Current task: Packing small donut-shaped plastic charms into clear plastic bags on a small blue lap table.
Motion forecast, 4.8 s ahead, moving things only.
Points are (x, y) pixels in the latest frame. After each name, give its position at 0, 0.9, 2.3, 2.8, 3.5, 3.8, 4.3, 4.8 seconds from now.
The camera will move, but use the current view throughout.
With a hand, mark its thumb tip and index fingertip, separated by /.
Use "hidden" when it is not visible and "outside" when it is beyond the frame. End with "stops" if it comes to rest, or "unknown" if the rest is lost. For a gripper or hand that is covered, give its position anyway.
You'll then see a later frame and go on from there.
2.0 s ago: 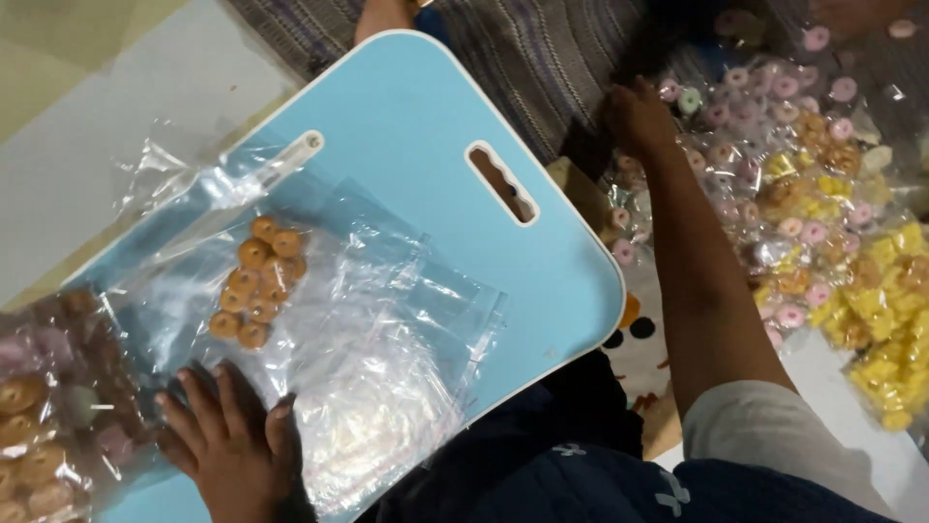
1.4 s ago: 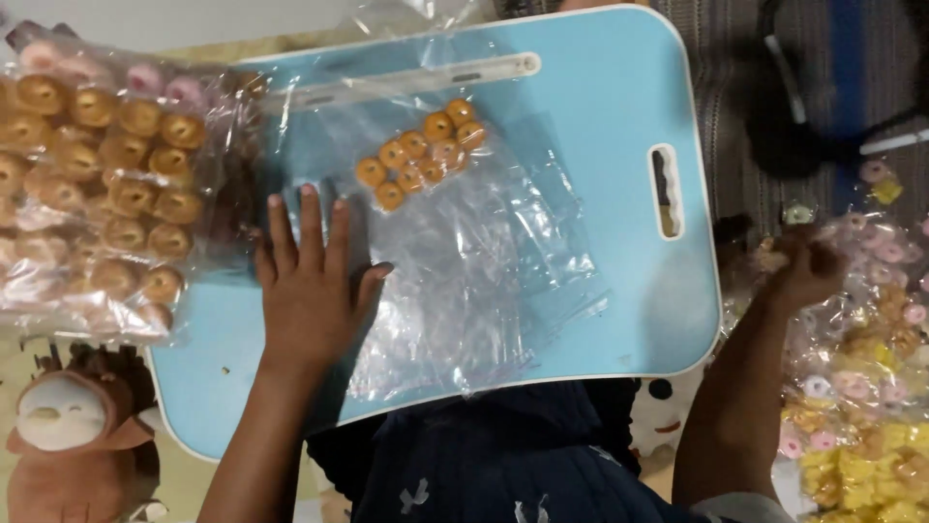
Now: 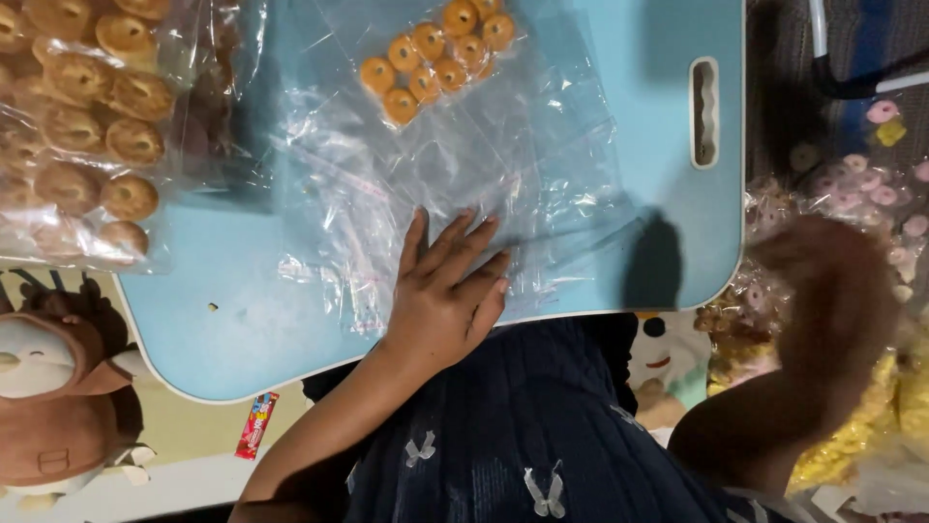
small packet of orange donut charms: hidden (570, 318) (528, 248) (523, 263) (538, 229) (523, 280) (516, 230) (487, 223)
left hand: (507, 280)/(506, 256) (493, 272)/(507, 245) (496, 270)/(497, 261) (485, 282)/(494, 209) (485, 265)/(475, 196) (506, 272)/(505, 221) (515, 285)/(532, 250) (485, 311)/(470, 211)
right hand: (826, 258)/(788, 263) (614, 374)/(599, 369) (539, 264)/(536, 273) (543, 257)/(540, 244) (555, 269)/(569, 215) (548, 292)/(539, 250) (559, 267)/(553, 220) (528, 283)/(525, 240)

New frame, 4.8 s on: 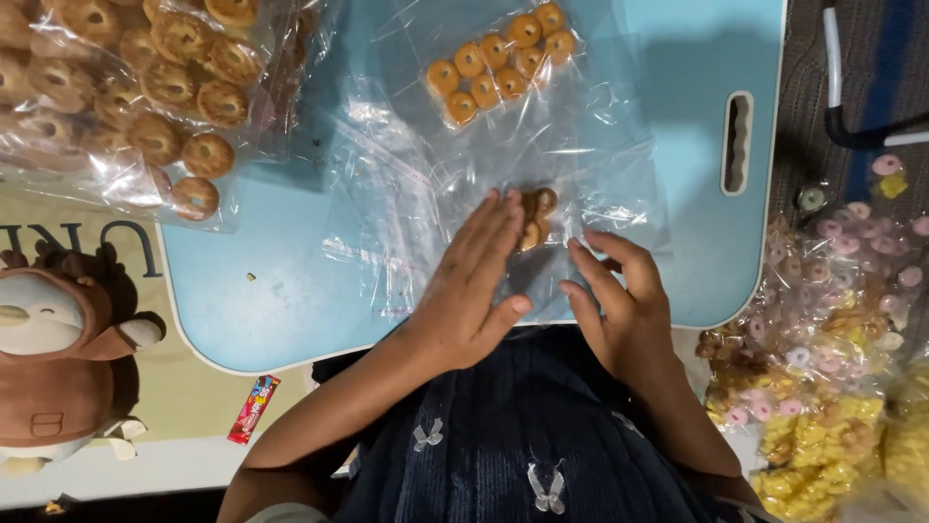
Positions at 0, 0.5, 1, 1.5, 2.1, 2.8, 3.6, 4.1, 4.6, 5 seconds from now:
small packet of orange donut charms: (534, 218) (516, 218) (499, 217) (461, 165) (444, 124) (431, 117) (425, 103) (426, 103) (415, 86) (420, 90)
clear bag with rows of donut charms: (505, 163) (505, 163) (477, 161) (474, 153) (473, 145) (473, 149) (473, 156) (475, 160) (475, 160) (471, 180)
left hand: (530, 301)/(522, 204) (476, 251)/(463, 175) (414, 139)/(430, 90) (408, 102)/(427, 48) (398, 97)/(415, 29) (398, 94)/(417, 33) (436, 113)/(397, 19) (438, 120)/(403, 25) (442, 121)/(475, 89) (467, 128)/(484, 128)
right hand: (563, 281)/(566, 239) (540, 272)/(541, 226) (517, 254)/(510, 204) (494, 195)/(461, 142) (490, 164)/(447, 122) (486, 157)/(456, 121) (481, 182)/(454, 150) (480, 191)/(450, 156) (484, 216)/(461, 161) (602, 315)/(593, 284)

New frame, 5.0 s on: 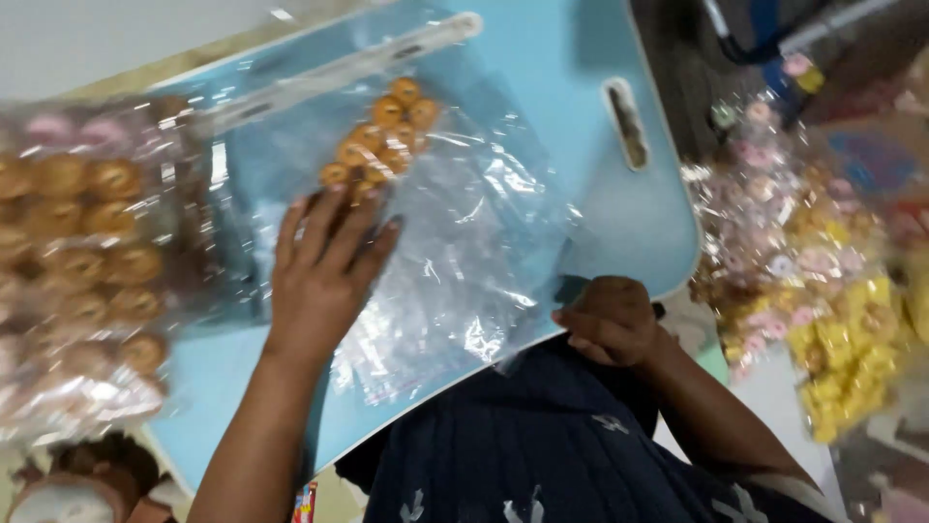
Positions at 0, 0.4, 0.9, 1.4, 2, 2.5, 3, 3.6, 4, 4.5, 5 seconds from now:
wrapped peach donut charm: hidden hidden hidden hidden hidden hidden hidden (567, 181) (569, 171) (583, 179) (597, 187)
left hand: (386, 233)/(399, 228) (372, 261)/(391, 225) (449, 278)/(452, 226) (464, 273)/(460, 225) (443, 296)/(434, 248) (422, 309)/(424, 270) (440, 323)/(430, 274) (419, 298)/(396, 283) (411, 291)/(396, 280) stops
right hand: (569, 333)/(551, 310) (699, 249)/(712, 227) (790, 216)/(806, 221) (761, 274)/(780, 271) (776, 265)/(821, 243) (752, 251)/(762, 268) unknown

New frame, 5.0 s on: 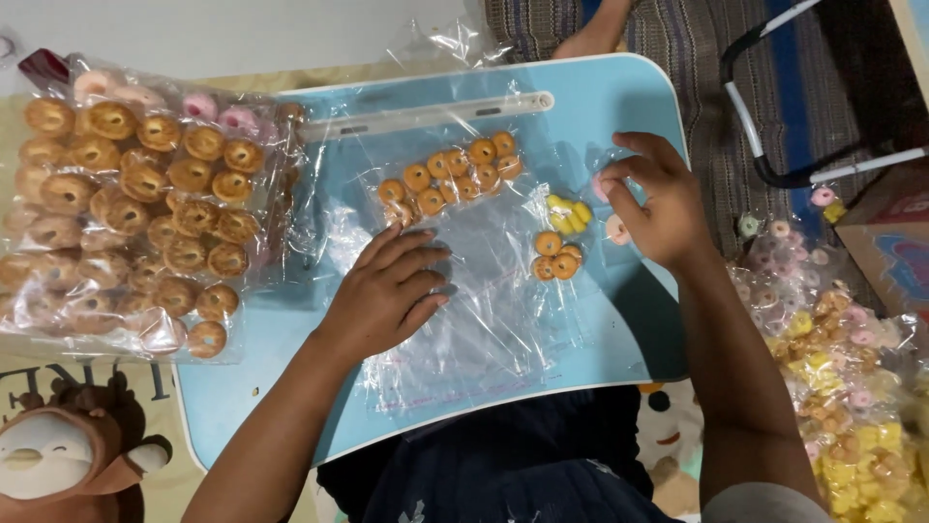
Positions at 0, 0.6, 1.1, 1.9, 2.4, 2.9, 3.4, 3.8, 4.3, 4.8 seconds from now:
small packet of orange donut charms: (556, 257) (556, 257) (556, 257) (556, 257) (556, 257) (556, 257) (556, 257) (632, 258) (807, 314) (535, 258)
wrapped pink donut charm: (604, 186) (650, 204) (650, 204) (650, 204) (650, 204) (650, 204) (650, 204) hidden hidden hidden
left hand: (452, 293)/(441, 282) (453, 307)/(450, 290) (448, 306)/(444, 289) (454, 309)/(451, 291) (466, 304)/(462, 287) (461, 308)/(455, 289) (460, 299)/(454, 282) (462, 296)/(454, 282) (474, 301)/(460, 286) (512, 362)/(491, 324)
right hand: (608, 180)/(604, 178) (735, 247)/(760, 210) (671, 456)/(682, 486) outside/(741, 483) (705, 461)/(688, 428) outside/(669, 490) (477, 364)/(500, 351) (613, 271)/(626, 232) (818, 311)/(824, 327) (549, 263)/(547, 213)

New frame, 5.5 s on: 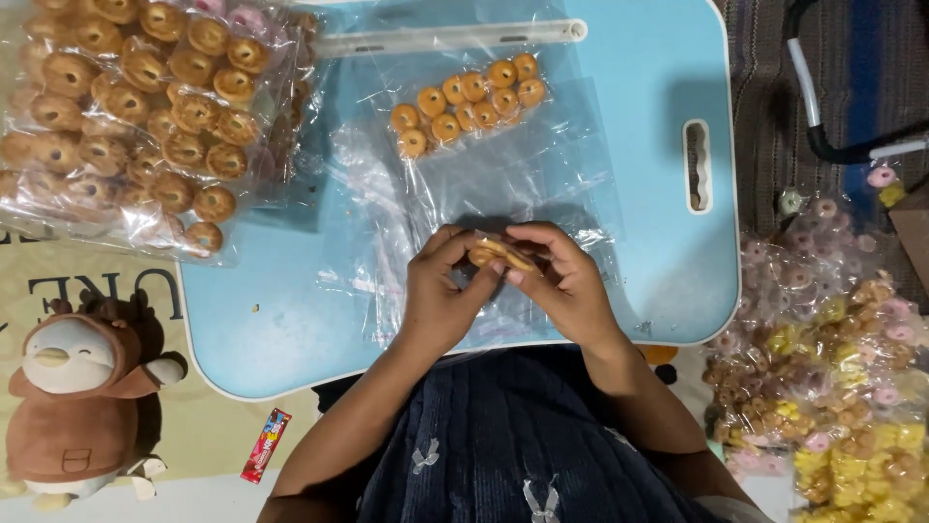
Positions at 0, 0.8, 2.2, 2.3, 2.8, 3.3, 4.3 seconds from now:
small packet of orange donut charms: (501, 253) (498, 276) (560, 383) (552, 380) (532, 214) (540, 189) (501, 144)
left hand: (500, 262)/(501, 247) (506, 285)/(497, 275) (497, 292)/(488, 296) (490, 288)/(489, 296) (505, 299)/(499, 307) (501, 295)/(504, 264) (495, 299)/(479, 232)
right hand: (508, 276)/(511, 234) (493, 302)/(491, 255) (584, 391)/(555, 384) (579, 388)/(552, 382) (534, 342)/(536, 260) (511, 286)/(518, 240) (489, 240)/(487, 190)

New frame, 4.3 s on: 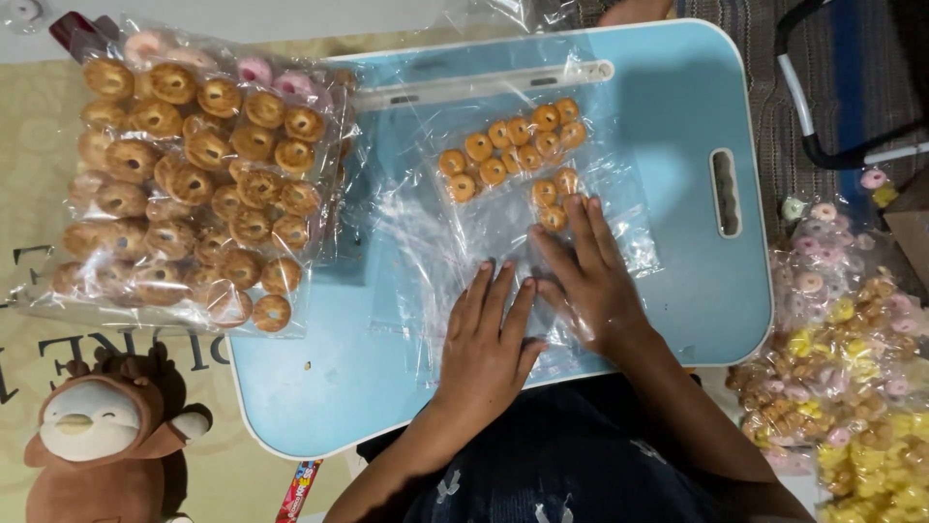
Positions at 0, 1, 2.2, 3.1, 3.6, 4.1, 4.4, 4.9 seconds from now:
small packet of orange donut charms: (556, 199) (580, 207) (599, 185) stops
empty clear plastic bag: hidden hidden hidden hidden (834, 282) (896, 272) (731, 204) (588, 262)
left hand: (547, 337)/(533, 278) (550, 335)/(543, 279) (517, 337)/(496, 281) (523, 335)/(508, 282) (555, 334)/(539, 277) (561, 342)/(545, 284) (563, 363)/(547, 288) (486, 309)/(508, 290)
right hand: (533, 280)/(531, 233) (549, 300)/(558, 241) (759, 294)/(774, 280) (778, 325)/(776, 324) (909, 306)/(910, 303) outside (613, 300)/(607, 289) (519, 388)/(508, 377)

